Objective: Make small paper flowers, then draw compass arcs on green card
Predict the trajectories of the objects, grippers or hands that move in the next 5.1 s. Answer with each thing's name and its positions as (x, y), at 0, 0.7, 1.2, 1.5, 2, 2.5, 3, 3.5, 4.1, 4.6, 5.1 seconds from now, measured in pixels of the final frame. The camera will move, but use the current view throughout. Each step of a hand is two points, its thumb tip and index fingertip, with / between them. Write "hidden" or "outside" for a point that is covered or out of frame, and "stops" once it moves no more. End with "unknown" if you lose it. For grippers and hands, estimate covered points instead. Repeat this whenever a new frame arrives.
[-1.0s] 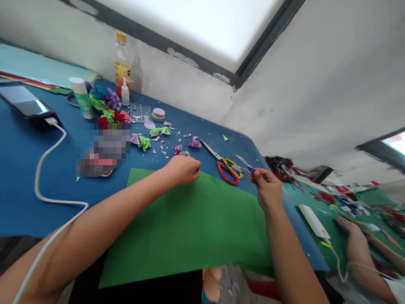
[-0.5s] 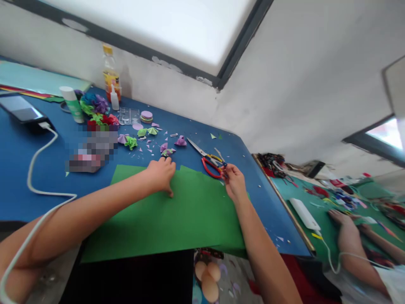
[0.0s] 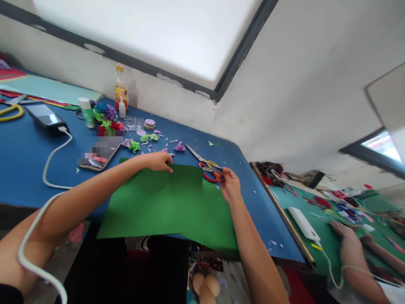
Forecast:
green card sheet: (155, 199) (173, 168) (174, 175) (174, 174) (172, 170) stops
blue and silver drawing compass: (213, 170) (200, 172) (193, 177) (192, 181) (190, 182) (185, 185) (185, 185) stops
left hand: (171, 172)/(167, 170) (157, 156)/(156, 141) (172, 205)/(180, 181) (169, 206)/(178, 178) stops
right hand: (224, 168)/(222, 169) (206, 162)/(208, 163) (199, 166)/(203, 168) (196, 168)/(201, 171) (195, 174)/(199, 176) (188, 184)/(192, 181) (186, 186)/(191, 183) (183, 186)/(189, 183) (184, 184)/(189, 182) (182, 183)/(188, 181) (186, 182)/(183, 179)

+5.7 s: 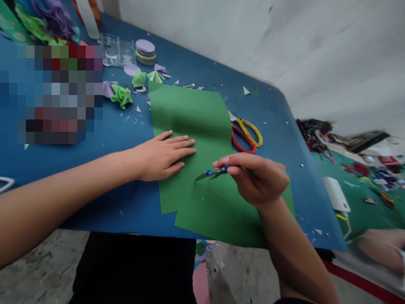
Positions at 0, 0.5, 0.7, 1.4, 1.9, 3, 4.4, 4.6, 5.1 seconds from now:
blue and silver drawing compass: (213, 173) (213, 173) (213, 173) (212, 175) (220, 167) (220, 165) (215, 175) stops
right hand: (222, 167)/(218, 163) (222, 168)/(215, 164) (222, 167)/(217, 162) (221, 169)/(216, 164) (238, 165)/(229, 162) (228, 162)/(226, 158) (233, 167)/(223, 166) (232, 168)/(223, 166) (224, 174)/(218, 170)

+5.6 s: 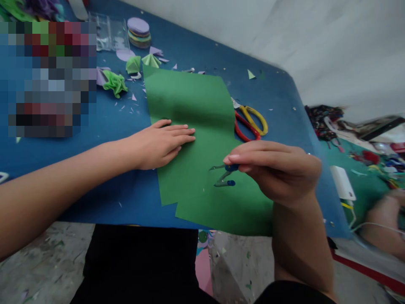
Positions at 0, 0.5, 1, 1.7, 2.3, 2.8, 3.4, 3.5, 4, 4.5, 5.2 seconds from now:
green card sheet: (191, 130) (191, 130) (191, 130) (191, 130) (200, 134) (205, 136) (200, 135) stops
green card sheet: (235, 199) (235, 199) (235, 199) (235, 199) (247, 205) (256, 207) (244, 198) stops
blue and silver drawing compass: (225, 173) (230, 171) (228, 178) (226, 183) (233, 168) (230, 173) (230, 165) (229, 165) (228, 162) (232, 162) (225, 154)
right hand: (236, 165)/(229, 157) (246, 161)/(244, 157) (243, 166)/(241, 163) (246, 176)/(232, 179) (235, 151)/(228, 150) (238, 151)/(228, 153) (238, 151)/(230, 154) (238, 150)/(229, 153) (238, 144)/(227, 147) (246, 137)/(246, 133) (217, 165)/(235, 109)

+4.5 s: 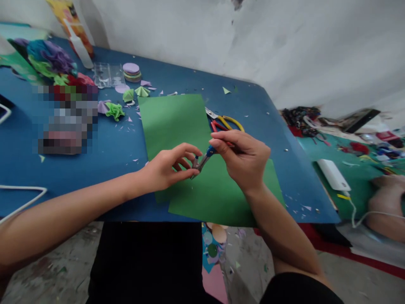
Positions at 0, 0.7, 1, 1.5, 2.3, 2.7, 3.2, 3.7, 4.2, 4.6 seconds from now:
blue and silver drawing compass: (204, 159) (197, 153) (188, 152) (180, 155) (168, 164) (169, 164) (169, 164) (167, 165) (177, 158) (187, 168)
left hand: (197, 173)/(199, 157) (193, 169)/(191, 152) (180, 168)/(181, 152) (171, 168)/(173, 154) (165, 166)/(158, 171) (158, 172)/(159, 174) (163, 173)/(160, 173) (160, 173)/(160, 174) (165, 172)/(165, 174) (185, 183)/(183, 179)
right hand: (210, 139)/(208, 137) (191, 161)/(198, 122) (183, 158)/(190, 121) (179, 159)/(181, 127) (173, 173)/(167, 148) (174, 171)/(168, 147) (174, 171)/(169, 147) (173, 171)/(166, 149) (180, 169)/(182, 140) (187, 165)/(186, 157)

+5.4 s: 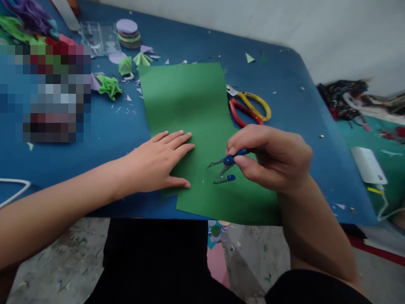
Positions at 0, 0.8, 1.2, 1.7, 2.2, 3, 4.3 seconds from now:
blue and silver drawing compass: (225, 166) (221, 174) (214, 165) (222, 160) (227, 164) (225, 173) (213, 159)
right hand: (231, 156)/(231, 157) (226, 166)/(224, 171) (223, 161)/(223, 162) (235, 149)/(233, 155) (242, 148)/(234, 157) (239, 166)/(231, 172) (224, 152)/(229, 155)

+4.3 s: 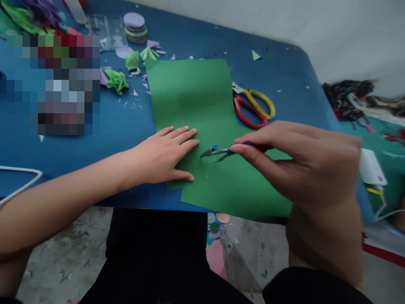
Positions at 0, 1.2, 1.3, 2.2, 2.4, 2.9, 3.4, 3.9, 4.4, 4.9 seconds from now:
green card sheet: (247, 182) (247, 182) (247, 182) (247, 182) (247, 182) (247, 182) (239, 185) (234, 184) stops
blue and silver drawing compass: (220, 153) (238, 162) (238, 155) (233, 151) (237, 159) (222, 171) (233, 121) (220, 128) (218, 136) (217, 137)
right hand: (232, 146)/(236, 150) (266, 146)/(251, 153) (264, 133)/(243, 140) (275, 147)/(272, 167) (281, 168)/(270, 180) (235, 161)/(225, 159) (255, 91)/(259, 84) (237, 107)/(236, 100) (231, 121)/(224, 118) (228, 123)/(222, 121)

